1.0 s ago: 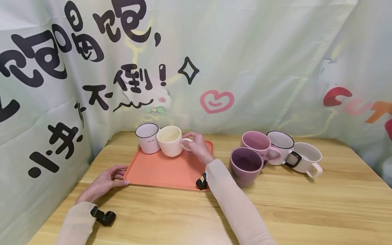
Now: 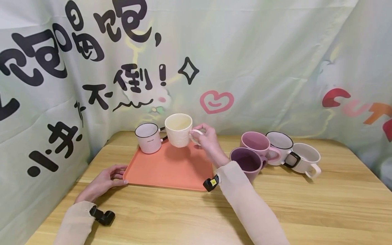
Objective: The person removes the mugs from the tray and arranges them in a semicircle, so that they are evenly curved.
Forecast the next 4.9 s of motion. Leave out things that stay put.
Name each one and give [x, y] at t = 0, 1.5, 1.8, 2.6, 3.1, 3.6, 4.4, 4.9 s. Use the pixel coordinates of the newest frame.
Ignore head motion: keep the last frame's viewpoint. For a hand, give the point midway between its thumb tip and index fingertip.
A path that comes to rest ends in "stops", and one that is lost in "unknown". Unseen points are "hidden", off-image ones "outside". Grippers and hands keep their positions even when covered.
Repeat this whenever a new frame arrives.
cream textured mug: [179, 130] [212, 121] [220, 121] [243, 124] [258, 124] [278, 126] [308, 133] [326, 139]
right hand: [194, 132] [231, 125] [238, 126] [263, 130] [277, 130] [298, 132] [331, 142] [352, 149]

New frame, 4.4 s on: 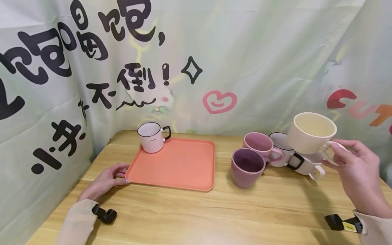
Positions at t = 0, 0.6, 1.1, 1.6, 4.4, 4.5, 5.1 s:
cream textured mug: [312, 134] [327, 140] [338, 148] [347, 156] [343, 178] stops
right hand: [336, 143] [358, 151] unknown

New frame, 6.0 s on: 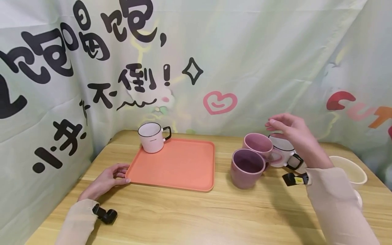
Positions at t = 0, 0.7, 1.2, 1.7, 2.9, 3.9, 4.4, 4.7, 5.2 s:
white mug with black rim and handle: [151, 137] [151, 137] [151, 137] [151, 137] [151, 137] [151, 137] [152, 139] [154, 140] [159, 141]
right hand: [272, 121] [236, 113] [219, 111] [202, 115] [178, 130] [170, 129] [170, 130] [166, 138] [170, 138]

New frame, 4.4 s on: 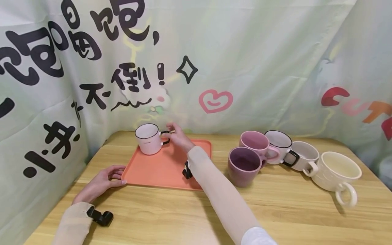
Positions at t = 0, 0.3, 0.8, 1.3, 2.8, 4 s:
white mug with black rim and handle: [148, 139] [150, 141] [154, 141] [164, 140] [179, 139] [210, 132]
right hand: [166, 130] [162, 138] [166, 138] [176, 139] [193, 139] [228, 134]

